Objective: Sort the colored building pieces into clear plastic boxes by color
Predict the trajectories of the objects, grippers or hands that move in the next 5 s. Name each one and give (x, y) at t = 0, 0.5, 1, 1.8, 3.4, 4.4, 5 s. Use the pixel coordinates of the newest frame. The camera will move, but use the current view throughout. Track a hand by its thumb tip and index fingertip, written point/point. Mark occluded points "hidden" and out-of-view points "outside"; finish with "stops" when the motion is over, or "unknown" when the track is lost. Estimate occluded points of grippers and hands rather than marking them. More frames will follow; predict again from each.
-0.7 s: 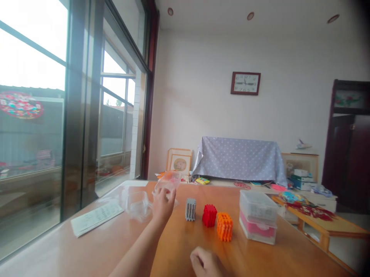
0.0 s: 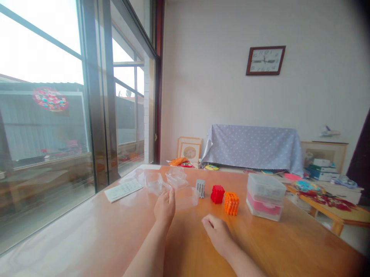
clear plastic box: (182, 198) (200, 211) (218, 224) (220, 226) (215, 216) (216, 219) (218, 222)
stack of gray building pieces: (200, 189) (200, 189) (200, 189) (200, 189) (202, 188) (200, 193) (190, 213)
left hand: (173, 190)/(174, 202) (185, 193)/(188, 203) (202, 203)/(203, 221) (191, 196)/(194, 201) (200, 196)/(197, 179) (198, 203)/(199, 189) (186, 227)/(193, 206)
right hand: (205, 221)/(205, 229) (231, 207)/(229, 215) (243, 203)/(238, 208) (241, 202)/(239, 213) (229, 206)/(229, 215) (232, 205)/(231, 212) unknown

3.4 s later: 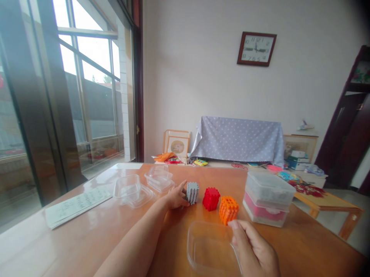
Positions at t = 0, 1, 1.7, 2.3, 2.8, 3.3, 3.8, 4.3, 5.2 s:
clear plastic box: (213, 248) (216, 254) (218, 259) (220, 265) (217, 258) (214, 254) (216, 260) outside outside
stack of gray building pieces: (192, 193) (189, 200) (176, 242) (172, 263) (175, 270) (176, 267) (174, 271) (170, 271) outside
gray building piece: hidden hidden hidden hidden hidden hidden hidden (173, 243) (171, 251)
left hand: (189, 205)/(186, 181) (186, 215)/(188, 194) (169, 267)/(179, 227) outside/(176, 248) outside/(178, 249) outside/(178, 255) outside/(178, 252) outside/(176, 252) outside/(175, 250)

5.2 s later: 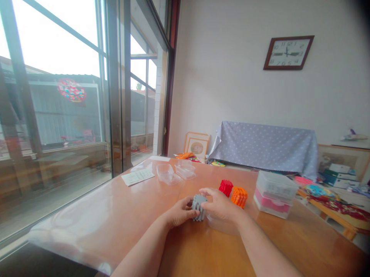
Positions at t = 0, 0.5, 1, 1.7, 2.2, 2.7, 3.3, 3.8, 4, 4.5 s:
stack of gray building pieces: (199, 209) (200, 209) (201, 207) (201, 208) (200, 209) (201, 208) (201, 208) (202, 208) (203, 208) (214, 206)
gray building piece: (199, 200) (230, 216) (233, 220) (233, 220) (233, 220) (233, 220) hidden hidden hidden hidden
gray building piece: hidden (200, 200) (200, 200) (200, 200) (200, 202) (218, 201) (232, 219) stops
left hand: (199, 214)/(201, 203) (199, 213)/(201, 202) (200, 212)/(202, 202) (200, 213)/(202, 203) (199, 213)/(202, 202) (200, 212)/(202, 203) (200, 213)/(201, 203) (200, 213)/(202, 202) (201, 214)/(202, 203) (199, 201)/(197, 190)
right hand: (205, 205)/(200, 191) (236, 219)/(231, 211) (232, 210)/(228, 211) (208, 203)/(204, 195) (203, 207)/(201, 204) (220, 207)/(215, 198) (235, 213)/(230, 213) (237, 201)/(234, 202) (245, 198)/(241, 198) (247, 200)/(242, 202)

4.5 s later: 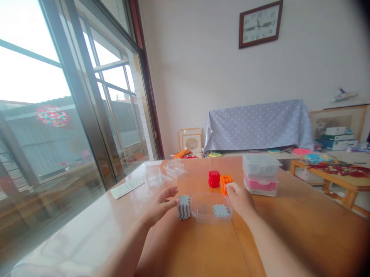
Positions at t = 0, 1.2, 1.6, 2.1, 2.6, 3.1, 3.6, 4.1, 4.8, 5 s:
gray building piece: (184, 200) (217, 202) (219, 207) (219, 207) (219, 207) (219, 207) hidden hidden hidden hidden
gray building piece: hidden (185, 200) (185, 200) (185, 200) (185, 200) (185, 199) (217, 203) (219, 207) stops
left hand: (178, 201)/(178, 190) (221, 211)/(218, 199) (214, 205)/(216, 199) (212, 205)/(216, 202) (192, 196)/(193, 189) (186, 204)/(189, 193) (220, 210)/(220, 200) (214, 204)/(216, 202) (187, 208)/(189, 194) (186, 210)/(189, 196)
right hand: (230, 188)/(227, 191) (228, 186)/(228, 197) (228, 189)/(228, 198) (227, 193)/(226, 202) (227, 193)/(227, 202) (226, 191)/(227, 201) (226, 189)/(226, 200) (226, 190)/(226, 201) (227, 188)/(227, 199) (227, 188)/(228, 199)

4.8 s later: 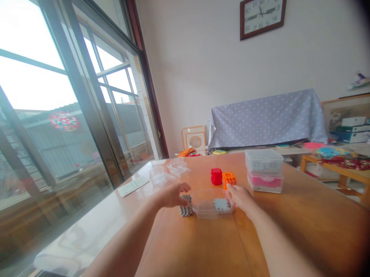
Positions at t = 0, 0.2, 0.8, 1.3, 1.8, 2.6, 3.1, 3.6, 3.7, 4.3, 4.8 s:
gray building piece: (186, 199) (186, 199) (205, 198) (202, 207) (202, 207) (202, 207) hidden hidden hidden hidden hidden
gray building piece: hidden hidden hidden hidden hidden (185, 193) (203, 200) (204, 207) stops
gray building piece: hidden hidden hidden hidden hidden (184, 204) hidden hidden hidden (185, 201) (191, 192)
left hand: (187, 205)/(190, 191) (186, 207)/(190, 193) (208, 206)/(209, 196) (203, 203)/(209, 203) (198, 198)/(203, 200) (186, 200)/(189, 190) (205, 209)/(207, 198) (202, 202)/(209, 207) (202, 203)/(208, 207) (185, 208)/(188, 193) (193, 199)/(194, 189)
right hand: (228, 185)/(229, 196) (228, 185)/(230, 196) (228, 183)/(228, 193) (227, 185)/(230, 195) (227, 192)/(229, 197) stops

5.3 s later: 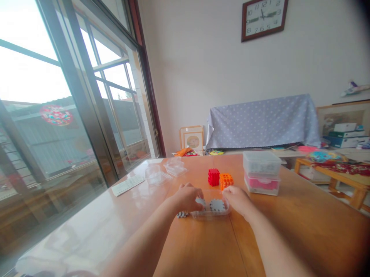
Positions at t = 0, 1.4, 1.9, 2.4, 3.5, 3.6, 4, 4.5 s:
gray building piece: (181, 207) (181, 207) (181, 197) (197, 202) (196, 205) (196, 205) (196, 205) hidden
gray building piece: hidden hidden (182, 208) hidden (182, 204) (182, 204) (190, 193) (216, 201)
left hand: (203, 210)/(203, 200) (181, 203)/(185, 193) (180, 204)/(183, 192) (198, 209)/(201, 200) (179, 211)/(184, 197) (178, 213)/(183, 198) (189, 199)/(191, 191) (216, 207)/(217, 199)

